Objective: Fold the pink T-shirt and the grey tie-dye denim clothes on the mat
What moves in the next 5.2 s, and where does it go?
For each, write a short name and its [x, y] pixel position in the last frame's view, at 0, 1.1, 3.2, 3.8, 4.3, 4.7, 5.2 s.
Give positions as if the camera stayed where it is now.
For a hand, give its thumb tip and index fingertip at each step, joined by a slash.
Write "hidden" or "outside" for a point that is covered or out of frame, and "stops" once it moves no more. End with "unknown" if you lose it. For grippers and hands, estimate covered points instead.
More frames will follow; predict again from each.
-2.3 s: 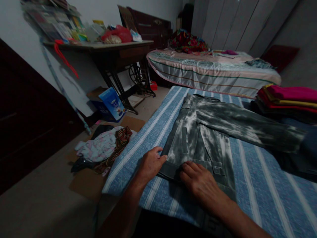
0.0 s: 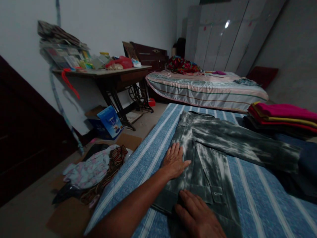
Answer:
left hand: [189, 162]/[182, 148] [176, 131]/[174, 135] [178, 135]/[176, 133] [179, 133]/[176, 136] [179, 137]/[177, 136] stops
right hand: [181, 218]/[176, 206] [188, 149]/[185, 145] unknown

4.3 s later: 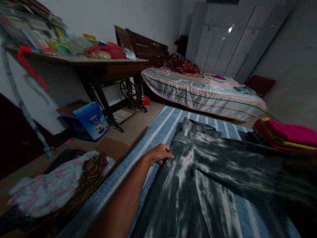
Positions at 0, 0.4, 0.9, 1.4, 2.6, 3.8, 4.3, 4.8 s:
grey tie-dye denim jacket: [207, 173] [208, 175] [206, 173] [205, 176] [210, 180] [211, 180] [210, 185] [210, 185]
left hand: [174, 157]/[171, 155] [174, 158]/[171, 156] [175, 158]/[171, 156] [176, 158]/[171, 160] [176, 160]/[172, 160] [174, 161]/[168, 164] [166, 183]/[161, 189] [159, 206]/[151, 217]

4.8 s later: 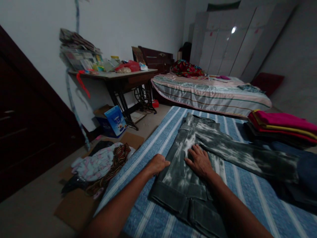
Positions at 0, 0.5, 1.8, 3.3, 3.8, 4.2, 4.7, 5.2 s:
grey tie-dye denim jacket: [204, 152] [203, 150] [202, 146] [199, 147] stops
left hand: [170, 163]/[165, 167] [167, 169]/[160, 174] [194, 128]/[192, 127] [192, 127]/[189, 124] stops

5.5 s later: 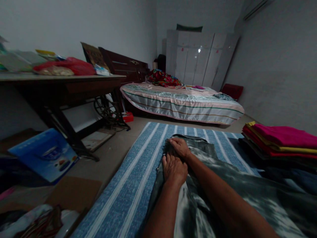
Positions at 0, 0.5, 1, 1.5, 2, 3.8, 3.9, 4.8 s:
grey tie-dye denim jacket: [199, 195] [199, 196] [198, 197] [201, 198] [201, 198] [202, 202] [203, 202] [201, 206]
left hand: [183, 162]/[176, 154] [183, 162]/[176, 153] [177, 159]/[178, 160] [176, 157]/[175, 156] [175, 157]/[171, 151] [182, 152]/[169, 146] [182, 152]/[169, 146] [179, 151]/[170, 147]
right hand: [171, 140]/[168, 144] [167, 147]/[165, 149] [168, 147]/[165, 146] [167, 151]/[165, 146] [167, 150]/[165, 145] [166, 155]/[163, 147] [166, 155]/[163, 147] unknown

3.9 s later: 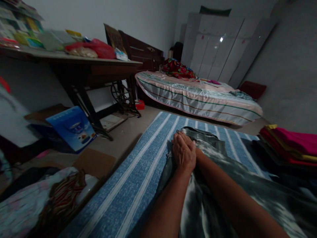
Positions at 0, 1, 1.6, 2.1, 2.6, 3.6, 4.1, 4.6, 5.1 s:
grey tie-dye denim jacket: [206, 189] [204, 192] [210, 196] [214, 205] [226, 227] outside outside outside outside
left hand: [192, 142]/[179, 134] [189, 141]/[180, 136] [195, 142]/[188, 141] [198, 149]/[192, 149] outside outside outside outside outside

